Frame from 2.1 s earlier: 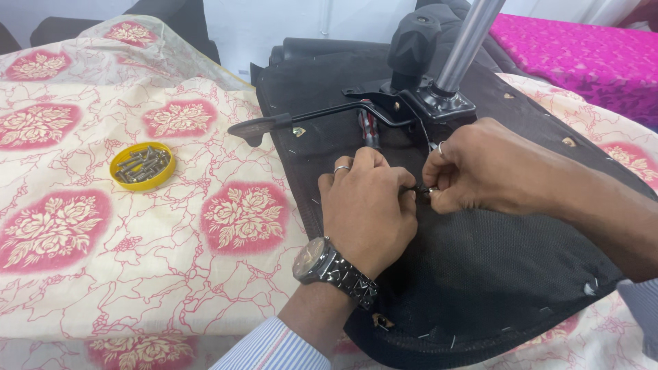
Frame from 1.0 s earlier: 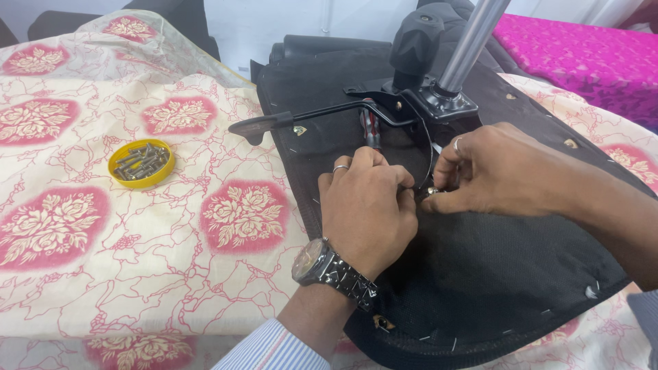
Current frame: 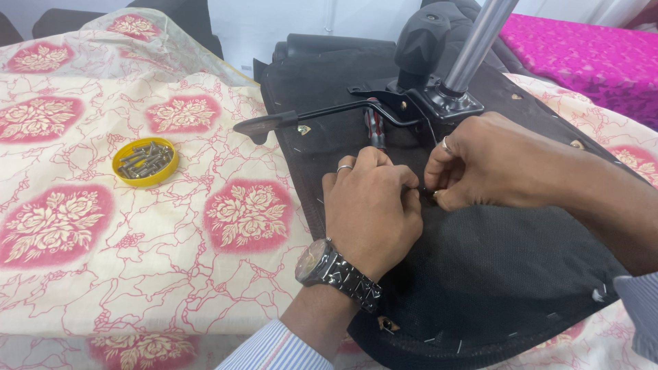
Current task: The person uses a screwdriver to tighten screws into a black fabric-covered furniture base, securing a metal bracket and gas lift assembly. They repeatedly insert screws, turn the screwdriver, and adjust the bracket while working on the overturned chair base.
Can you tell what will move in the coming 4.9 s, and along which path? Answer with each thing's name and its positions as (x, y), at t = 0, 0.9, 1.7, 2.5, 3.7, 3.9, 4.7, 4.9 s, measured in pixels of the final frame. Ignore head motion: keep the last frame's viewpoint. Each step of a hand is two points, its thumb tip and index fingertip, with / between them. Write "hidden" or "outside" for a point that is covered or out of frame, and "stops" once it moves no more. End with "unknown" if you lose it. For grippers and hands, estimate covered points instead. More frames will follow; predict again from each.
left hand: (411, 194)/(412, 185) (412, 194)/(412, 184) (411, 194)/(413, 188) (412, 194)/(413, 186) (421, 194)/(422, 187) stops
right hand: (441, 200)/(439, 189) (431, 196)/(462, 202) (432, 200)/(442, 186) (427, 195)/(448, 194) (458, 187)/(444, 183) (444, 200)/(448, 178) (448, 199)/(455, 189) (451, 203)/(454, 199)

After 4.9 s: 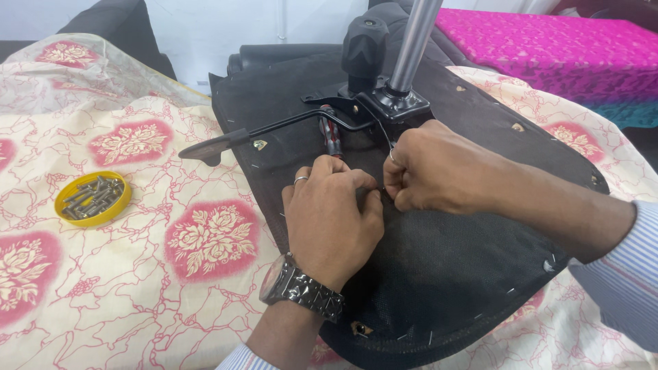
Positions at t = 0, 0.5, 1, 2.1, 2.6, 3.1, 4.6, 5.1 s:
right hand: (400, 202)/(403, 197) (381, 198)/(420, 200) (383, 196)/(410, 193) (391, 204)/(386, 197) (395, 203)/(402, 193) (385, 204)/(404, 201) (386, 206)/(402, 181) (391, 199)/(391, 188)

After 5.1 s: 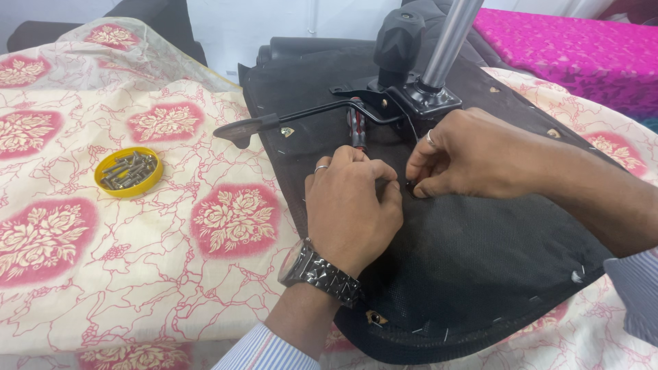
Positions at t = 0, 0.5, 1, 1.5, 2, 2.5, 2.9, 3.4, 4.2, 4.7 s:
left hand: (391, 187)/(391, 178) (391, 184)/(390, 176) (391, 184)/(390, 176) (390, 184)/(388, 174) (388, 183)/(387, 175) (386, 183)/(384, 172) (382, 182)/(379, 170) stops
right hand: (419, 191)/(419, 180) (409, 190)/(428, 180) (419, 191)/(430, 168) (409, 193)/(432, 183) (421, 192)/(422, 184) (410, 197)/(420, 181) (413, 193)/(429, 188) (412, 201)/(433, 189) (407, 192)/(422, 186) (407, 190)/(427, 189)

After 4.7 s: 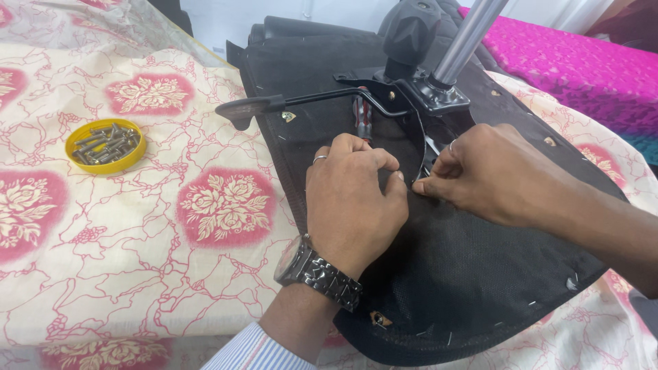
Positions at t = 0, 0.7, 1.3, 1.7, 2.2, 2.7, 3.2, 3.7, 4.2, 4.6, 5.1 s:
right hand: (420, 189)/(439, 190) (428, 198)/(417, 179) (440, 195)/(418, 183) (421, 196)/(439, 176) (426, 194)/(431, 185) (423, 189)/(428, 185) (428, 193)/(433, 189) (425, 196)/(420, 180) (411, 191)/(450, 198) (422, 188)/(454, 200) (421, 197)/(426, 186)

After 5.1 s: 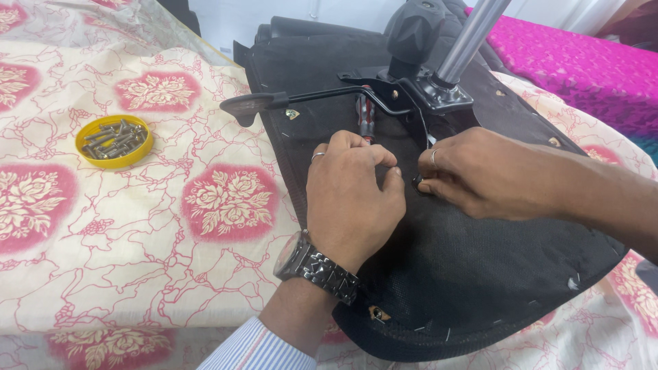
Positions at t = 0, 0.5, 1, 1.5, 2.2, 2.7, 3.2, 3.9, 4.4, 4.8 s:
red and black screwdriver: (366, 121) (366, 121) (366, 121) (373, 136) (504, 99) (517, 85) (515, 88) stops
small brass screw: (424, 182) (424, 185) (430, 187) (436, 187) (436, 187) (445, 186) stops
left hand: (393, 172)/(390, 164) (394, 176)/(392, 166) (378, 173)/(367, 157) (359, 171)/(359, 180) (451, 176)/(448, 169) (466, 204)/(445, 174) (456, 201)/(442, 187) (461, 186)/(448, 178) (462, 187)/(446, 181) (461, 194)/(448, 183)
right hand: (421, 194)/(427, 183) (430, 197)/(421, 185) (436, 199)/(427, 181) (480, 169)/(470, 160) (532, 85)/(561, 20) (554, 51)/(546, 51) (549, 59)/outside (552, 60)/outside (553, 60)/outside (547, 63)/outside

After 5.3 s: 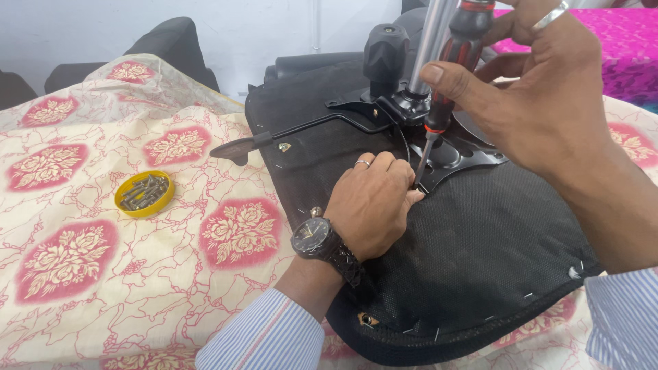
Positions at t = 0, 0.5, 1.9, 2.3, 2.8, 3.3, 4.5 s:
red and black screwdriver: (442, 103) (446, 106) (466, 102) (515, 83) (521, 95) (516, 103) (507, 155)
left hand: (421, 194)/(405, 187) (420, 193)/(403, 189) (428, 205)/(404, 184) (427, 204)/(409, 191) (422, 204)/(399, 188) (410, 200)/(420, 187) (427, 203)/(422, 188)
right hand: (428, 72)/(458, 19) (445, 58)/(458, 8) (476, 67)/(510, 13) (536, 40)/(566, 9) (536, 47)/outside (535, 60)/outside (532, 118)/(542, 106)

